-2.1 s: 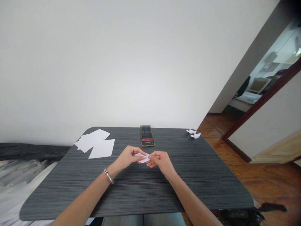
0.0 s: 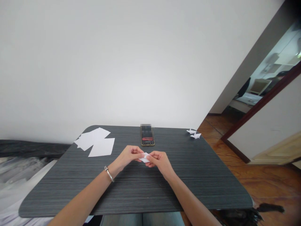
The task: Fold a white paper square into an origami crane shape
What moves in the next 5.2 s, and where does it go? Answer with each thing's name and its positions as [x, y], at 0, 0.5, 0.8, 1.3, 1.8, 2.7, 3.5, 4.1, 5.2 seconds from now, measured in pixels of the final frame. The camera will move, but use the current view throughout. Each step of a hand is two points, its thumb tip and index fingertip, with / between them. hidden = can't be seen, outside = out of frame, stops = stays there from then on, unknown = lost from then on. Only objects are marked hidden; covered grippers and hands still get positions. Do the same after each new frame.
left hand: [146, 155]/[145, 155] [146, 156]/[145, 156] [146, 153]/[145, 155] [146, 155]/[143, 159] [146, 154]/[143, 160] [145, 148]/[142, 155] [147, 153]/[143, 159] [147, 152]/[143, 158] [148, 154]/[144, 161]
right hand: [146, 156]/[146, 158] [146, 157]/[147, 159] [146, 157]/[147, 159] [146, 156]/[146, 159] [146, 156]/[146, 158] [151, 153]/[151, 150] [151, 154]/[152, 154] [153, 152]/[150, 152] [150, 154]/[149, 155]

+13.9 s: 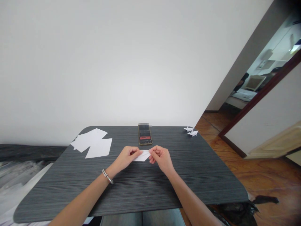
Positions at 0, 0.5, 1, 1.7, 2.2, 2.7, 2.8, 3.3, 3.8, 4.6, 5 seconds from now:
folded white origami paper: [143, 156] [142, 151] [144, 155] [145, 151] [147, 152] [147, 153] [147, 153] [147, 153] [148, 151] [146, 154] [145, 157]
left hand: [143, 152]/[137, 160] [143, 151]/[140, 153] [142, 149]/[141, 150] [140, 147]/[141, 143] [140, 149]/[141, 148] [139, 148]/[142, 148] [139, 146]/[141, 149] [140, 150]/[141, 149] [140, 150]/[141, 149] [143, 154]/[144, 151] [144, 154]/[145, 154]
right hand: [149, 150]/[149, 154] [146, 153]/[146, 154] [146, 154]/[148, 159] [145, 153]/[147, 157] [148, 152]/[150, 158] [149, 152]/[151, 158] [149, 152]/[151, 158] [148, 152]/[150, 159] [149, 151]/[149, 147] [147, 153]/[148, 152] [144, 156]/[146, 155]

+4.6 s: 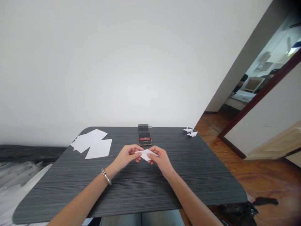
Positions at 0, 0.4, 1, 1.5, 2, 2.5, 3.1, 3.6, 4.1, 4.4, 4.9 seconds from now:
left hand: [143, 154]/[144, 152] [144, 155]/[145, 154] [143, 154]/[145, 155] [142, 155]/[142, 157] [143, 156]/[144, 156] [144, 155]/[143, 157] [144, 158]/[146, 158] [144, 156]/[144, 155] stops

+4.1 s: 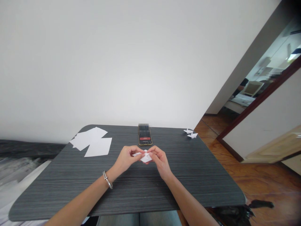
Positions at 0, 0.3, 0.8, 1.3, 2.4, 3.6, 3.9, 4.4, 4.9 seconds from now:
left hand: [145, 155]/[145, 155] [144, 155]/[145, 155] [145, 155]/[144, 155] [144, 154]/[143, 155] [145, 155]/[145, 151] [145, 154]/[143, 153] [145, 154]/[143, 152] [143, 153]/[144, 151] [140, 150]/[144, 149]

